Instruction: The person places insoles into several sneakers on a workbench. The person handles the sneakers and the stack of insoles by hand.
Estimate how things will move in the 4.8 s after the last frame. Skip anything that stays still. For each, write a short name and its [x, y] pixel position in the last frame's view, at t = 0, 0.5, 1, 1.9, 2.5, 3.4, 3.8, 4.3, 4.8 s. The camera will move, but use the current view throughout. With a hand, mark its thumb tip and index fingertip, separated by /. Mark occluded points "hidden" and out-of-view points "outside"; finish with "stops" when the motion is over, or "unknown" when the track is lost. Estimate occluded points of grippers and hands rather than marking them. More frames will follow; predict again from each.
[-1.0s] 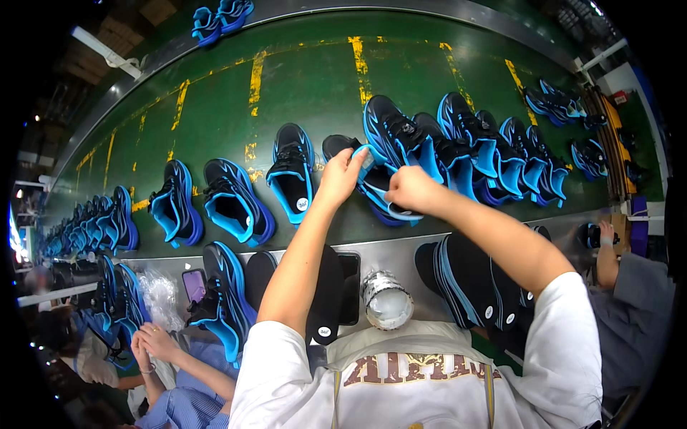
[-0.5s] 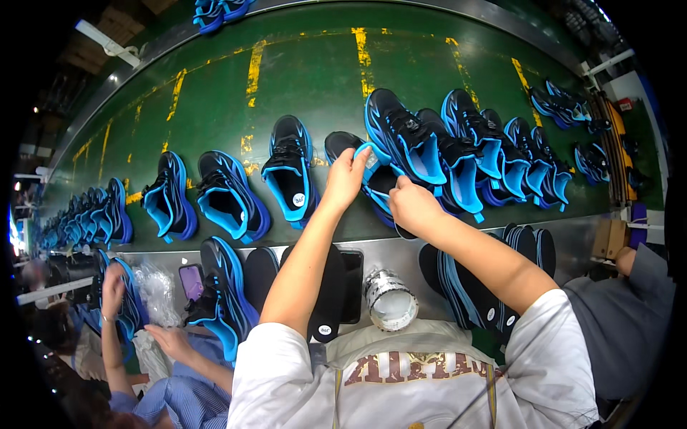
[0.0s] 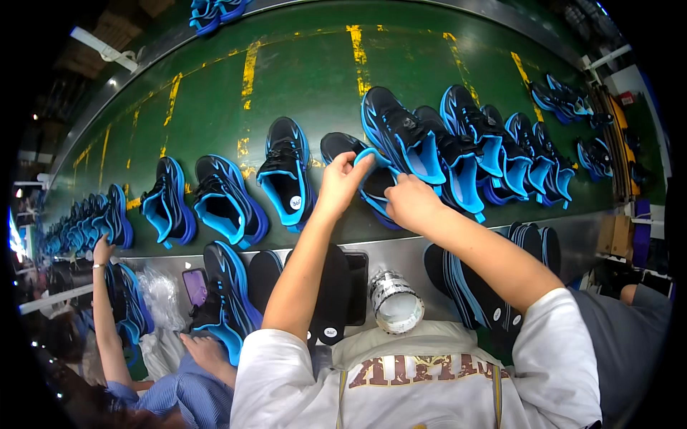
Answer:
black and blue sneaker: [471, 129] [471, 129] [471, 129] [471, 129] [471, 129] [471, 129] [471, 129] [501, 144] [516, 148]
stack of black insoles: [464, 287] [464, 287] [464, 287] [464, 287] [464, 287] [464, 287] [464, 287] [464, 287] [540, 273]
left hand: [371, 158]/[358, 158] [370, 161]/[362, 162] [368, 159]/[363, 162] [387, 177]/[371, 162] [368, 164]/[359, 163] [359, 177]/[348, 162] [351, 174]/[345, 174] [425, 274]/[424, 271] [465, 307]/[469, 290]
right hand: [396, 209]/[397, 202] [382, 196]/[383, 192] [392, 209]/[391, 200] [353, 187]/[353, 183] [390, 233]/[401, 214] [389, 240]/[390, 222] [473, 193]/[472, 173] [513, 176]/[519, 172] [515, 291]/[527, 265]

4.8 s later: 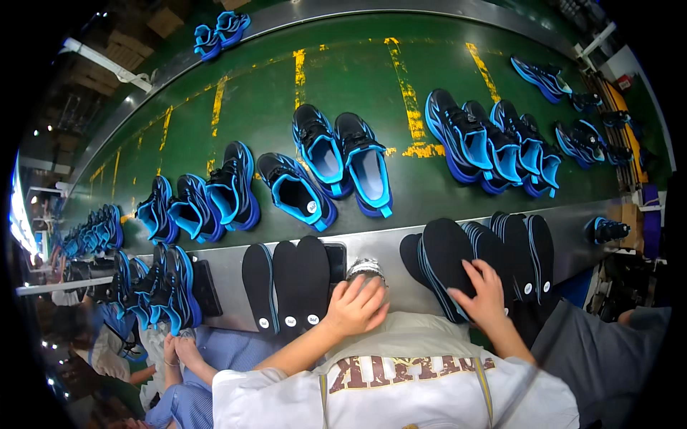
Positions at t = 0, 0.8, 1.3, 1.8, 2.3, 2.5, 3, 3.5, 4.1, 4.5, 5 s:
pair of black and blue sneakers: [343, 159] [363, 137] [418, 161] [421, 166] stops
stack of black insoles: [442, 266] [463, 257] [469, 255] [480, 258] [483, 265] [476, 265] [466, 262] [469, 277] stops
stack of black insoles: [487, 255] [487, 255] [487, 255] [487, 255] [500, 259] [495, 257] [480, 253] [493, 260] [503, 254] [497, 258] [486, 271]
left hand: [384, 303]/[381, 285] [387, 147]/[363, 138] [387, 139]/[372, 121] [419, 200]/[409, 176] [474, 285]/[441, 281] [475, 272]/[446, 271] [480, 268]/[442, 260] [477, 301]/[445, 270] [474, 302]/[462, 266] [481, 295]/[451, 267] [468, 282]/[456, 265]
right hand: [454, 291]/[467, 263] [458, 302]/[476, 271] [463, 301]/[481, 270] [471, 294]/[486, 270] [526, 282]/[526, 277] [524, 280]/[514, 274] [513, 262]/[494, 254] [505, 294]/[531, 254] [506, 294]/[538, 254] [498, 293]/[530, 256] [520, 280]/[515, 256]

